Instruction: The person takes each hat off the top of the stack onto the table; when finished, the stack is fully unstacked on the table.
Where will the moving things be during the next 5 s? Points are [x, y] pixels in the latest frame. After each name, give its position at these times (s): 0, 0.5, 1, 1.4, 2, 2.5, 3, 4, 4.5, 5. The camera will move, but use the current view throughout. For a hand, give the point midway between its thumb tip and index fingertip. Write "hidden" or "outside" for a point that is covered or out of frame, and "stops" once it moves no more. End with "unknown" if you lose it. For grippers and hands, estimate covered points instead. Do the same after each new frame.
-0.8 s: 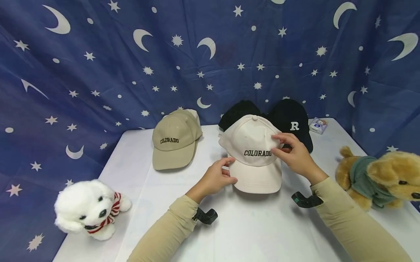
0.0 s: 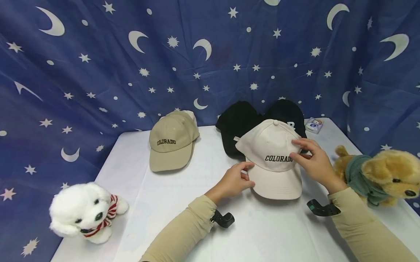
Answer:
pale pink Colorado cap: [275, 159] [291, 163] [303, 172] [307, 176] [309, 179] [305, 174] [303, 172] [309, 169] [312, 168] [314, 169]
left hand: [253, 175] [269, 180] [280, 188] [284, 192] [287, 197] [285, 191] [286, 188] [290, 185] [296, 184] [297, 182]
right hand: [291, 148] [308, 152] [321, 160] [328, 165] [328, 167] [322, 162] [320, 159] [324, 157] [327, 155] [329, 156]

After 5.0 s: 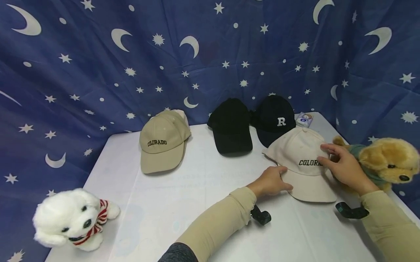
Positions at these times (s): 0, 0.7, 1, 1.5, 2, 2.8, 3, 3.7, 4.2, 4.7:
left hand: [288, 178] [281, 171] [264, 163] [237, 157] [208, 154] [154, 155] [147, 157] [143, 159] [145, 155] [146, 156]
right hand: [319, 151] [317, 151] [314, 149] [292, 148] [267, 146] [228, 147] [219, 147] [197, 143] [193, 142] [190, 138]

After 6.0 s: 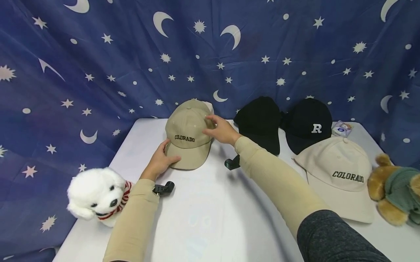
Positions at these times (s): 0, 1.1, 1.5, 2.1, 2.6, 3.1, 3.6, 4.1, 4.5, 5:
khaki Colorado cap: [188, 139] [190, 142] [193, 141] [200, 143] [205, 145] [213, 147] [223, 150] [231, 154] [238, 157] [248, 161]
left hand: [173, 148] [174, 148] [176, 147] [182, 149] [186, 151] [193, 153] [201, 156] [208, 160] [214, 163] [222, 167]
right hand: [204, 124] [202, 126] [208, 123] [213, 123] [219, 122] [225, 123] [237, 125] [247, 129] [256, 129] [266, 133]

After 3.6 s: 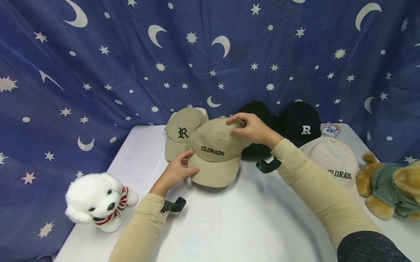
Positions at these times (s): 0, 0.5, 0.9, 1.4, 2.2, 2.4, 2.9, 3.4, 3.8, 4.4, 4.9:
khaki Colorado cap: [216, 152] [224, 155] [231, 158] [240, 161] [256, 168] [258, 170] [265, 175] [269, 177] [271, 177] [271, 176] [275, 176]
left hand: [196, 159] [202, 162] [208, 166] [216, 169] [230, 176] [233, 178] [239, 181] [243, 184] [244, 185] [247, 186] [251, 187]
right hand: [229, 128] [238, 131] [247, 131] [256, 134] [271, 140] [274, 141] [274, 144] stops

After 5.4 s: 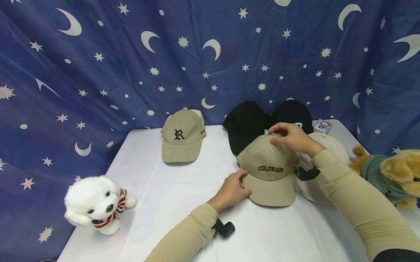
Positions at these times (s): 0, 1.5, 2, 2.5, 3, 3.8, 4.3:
left hand: [248, 181] [250, 180] [252, 181] [243, 178] [222, 171] [195, 156] [182, 150]
right hand: [269, 136] [278, 136] [279, 136] [280, 131] [274, 130] [251, 135] [233, 135]

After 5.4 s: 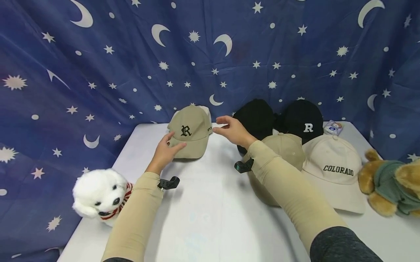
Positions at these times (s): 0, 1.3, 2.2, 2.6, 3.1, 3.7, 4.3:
khaki cap with gothic R: [189, 132] [189, 132] [188, 133] [187, 134] [187, 135] [188, 138] [197, 138]
left hand: [178, 137] [176, 141] [175, 144] [175, 144] [175, 145] [174, 144] [181, 146]
right hand: [214, 125] [207, 128] [203, 123] [199, 117] [194, 121] [194, 127] [202, 121]

